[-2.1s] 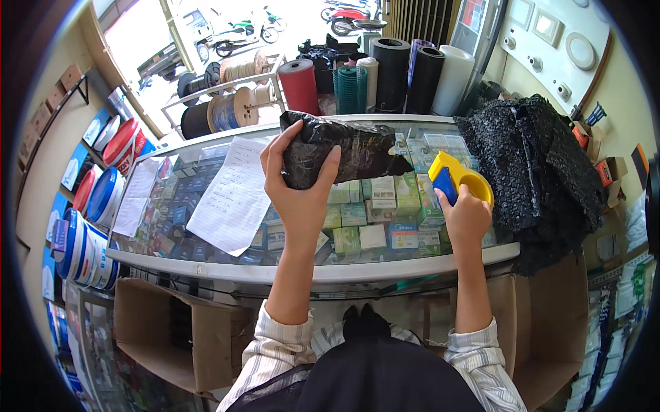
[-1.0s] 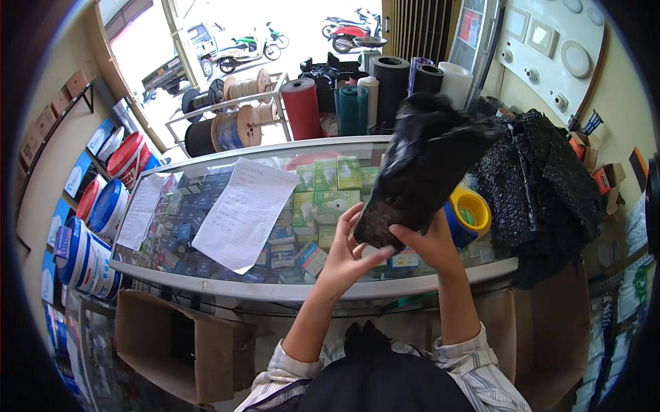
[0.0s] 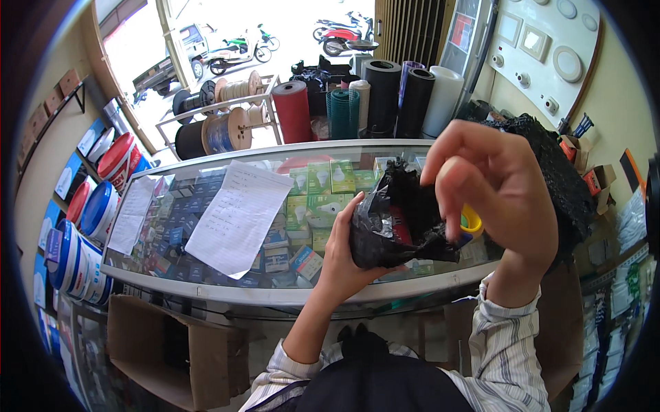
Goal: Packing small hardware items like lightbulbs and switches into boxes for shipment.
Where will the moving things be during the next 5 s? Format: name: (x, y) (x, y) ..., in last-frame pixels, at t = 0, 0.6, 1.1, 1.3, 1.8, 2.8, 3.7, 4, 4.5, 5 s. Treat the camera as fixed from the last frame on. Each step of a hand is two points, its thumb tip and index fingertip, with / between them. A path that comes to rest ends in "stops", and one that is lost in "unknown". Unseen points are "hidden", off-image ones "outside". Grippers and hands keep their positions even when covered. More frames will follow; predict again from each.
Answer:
black plastic-wrapped package: (397, 221) (406, 224) (387, 211) (394, 210) (386, 208) (385, 215) (379, 221) (373, 225) (371, 235) (365, 237)
left hand: (403, 268)/(358, 197) (404, 271)/(366, 201) (387, 254)/(345, 198) (383, 248)/(342, 201) (395, 255)/(375, 220) (359, 223)/(345, 223) (377, 228)/(370, 228) (368, 225)/(348, 198) (369, 222)/(362, 199) (357, 227)/(355, 217)
right hand: (418, 191)/(431, 207) (399, 167)/(381, 135) (446, 195)/(448, 190) (414, 236)/(417, 219) (392, 249)/(396, 228) (398, 230)/(422, 185) (398, 196)/(390, 178) (384, 197)/(380, 183) (384, 213)/(375, 192) (383, 250)/(372, 221)

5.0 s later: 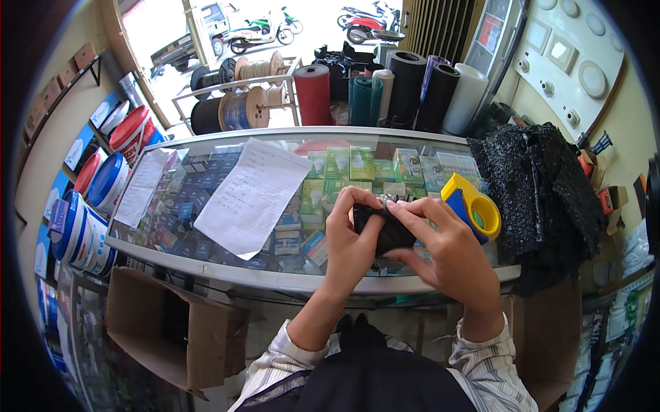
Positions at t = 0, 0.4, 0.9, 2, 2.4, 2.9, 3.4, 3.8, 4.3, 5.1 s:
black plastic-wrapped package: (386, 229) (396, 222) (396, 220) (389, 225) (397, 222) (380, 208) (370, 205) (378, 197) (355, 206) (247, 298)
yellow and blue tape dispenser: (471, 208) (471, 208) (468, 205) (442, 241) (444, 257) (440, 286) (412, 271) (439, 250) (470, 227) (461, 230)
left hand: (378, 217)/(377, 207) (413, 243)/(404, 201) (395, 247)/(407, 225) (395, 248)/(402, 196) (393, 253)/(414, 201) (379, 240)/(392, 185) (391, 243)/(380, 180) (396, 218)/(398, 186) (331, 187)/(317, 163) (199, 355)/(167, 291)
right hand: (403, 243)/(396, 212) (421, 236)/(412, 203) (462, 213)/(478, 213) (469, 249)/(450, 235) (477, 261)/(459, 255) (471, 298)/(452, 288) (423, 276)/(417, 275) (435, 255)/(448, 255) (457, 241)/(477, 242) (267, 336)/(258, 264)

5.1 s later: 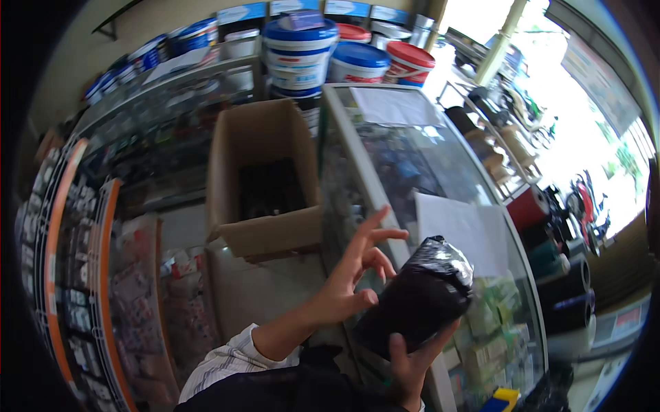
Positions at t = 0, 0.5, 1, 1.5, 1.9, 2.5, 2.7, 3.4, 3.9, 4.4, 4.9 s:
black plastic-wrapped package: (418, 299) (280, 159) (262, 178) (254, 243) (253, 235) hidden hidden hidden hidden hidden hidden
handwritten list on lined paper: (462, 229) (462, 229) (462, 229) (462, 229) (462, 229) (462, 229) (466, 237) (475, 317) stops
left hand: (373, 300)/(379, 211) (271, 174)/(261, 158) (265, 189)/(249, 177) (245, 240)/(244, 233) (246, 221)/(245, 212) (368, 156)/(373, 148) (419, 240)/(427, 236) (459, 296)/(494, 279) (440, 297)/(492, 274) (445, 301)/(491, 277) (444, 300)/(491, 277)
right hand: (389, 332)/(454, 297) (276, 169)/(297, 152) (260, 186)/(277, 169) (255, 247)/(258, 235) (259, 233)/(264, 228) (364, 182)/(379, 171) (426, 258)/(447, 255) (448, 373)/(462, 364) (474, 346)/(503, 335) (468, 341)/(495, 327) (477, 340)/(502, 328)

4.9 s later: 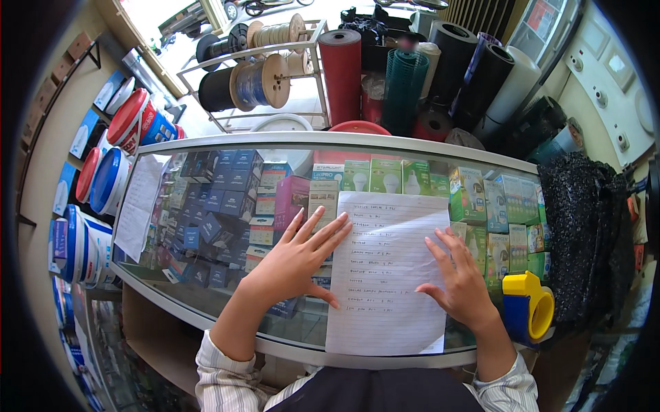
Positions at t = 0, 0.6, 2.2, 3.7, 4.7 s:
handwritten list on lined paper: (389, 273) (389, 273) (389, 273) (341, 266) (353, 328)
left hand: (334, 312)/(349, 225) (319, 237)/(327, 243) (304, 203)/(306, 200) (255, 357)/(253, 354) outside
right hand: (414, 291)/(430, 242) (416, 291)/(434, 240) (423, 276)/(440, 229) (388, 317)/(400, 305) outside

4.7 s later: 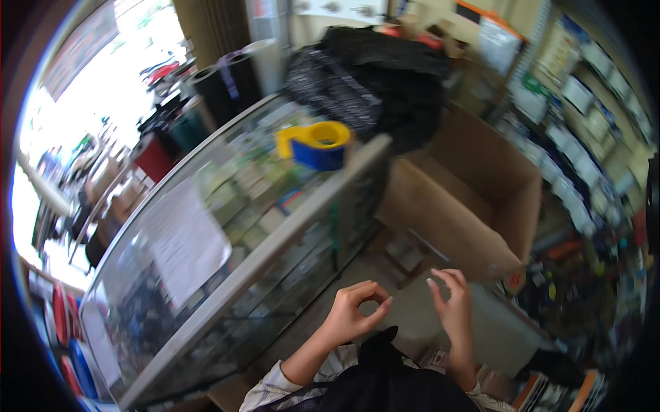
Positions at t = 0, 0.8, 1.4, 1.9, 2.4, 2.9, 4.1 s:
left hand: (388, 303)/(386, 302) (528, 324)/(532, 322) (557, 274)/(557, 265) (571, 241)/(564, 240) (602, 265)/(596, 270) (607, 316)/(601, 323) unknown
right hand: (431, 282)/(436, 272) (539, 324)/(545, 313) (565, 278)/(566, 268) (567, 261)/(568, 251) (597, 284)/(597, 277) (607, 325)/(608, 326) unknown

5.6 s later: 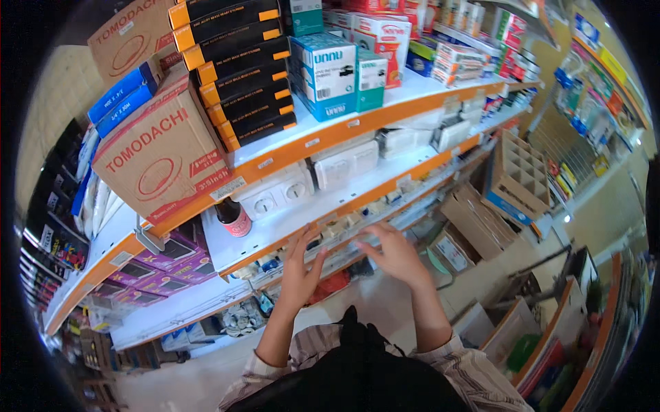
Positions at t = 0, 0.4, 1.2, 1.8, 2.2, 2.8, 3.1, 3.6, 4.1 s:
stack of white wall switches: (345, 165) (346, 164) (347, 164) (357, 207) (222, 370) outside outside hidden hidden
left hand: (325, 252)/(317, 233) (345, 169)/(311, 151) (331, 172)/(306, 164) (331, 243)/(297, 237) (237, 400)/(217, 404) outside outside unknown
right hand: (363, 244)/(367, 232) (359, 148)/(372, 128) (364, 150)/(372, 133) (384, 199)/(388, 171) (227, 357)/(208, 325) outside/(152, 401) outside unknown

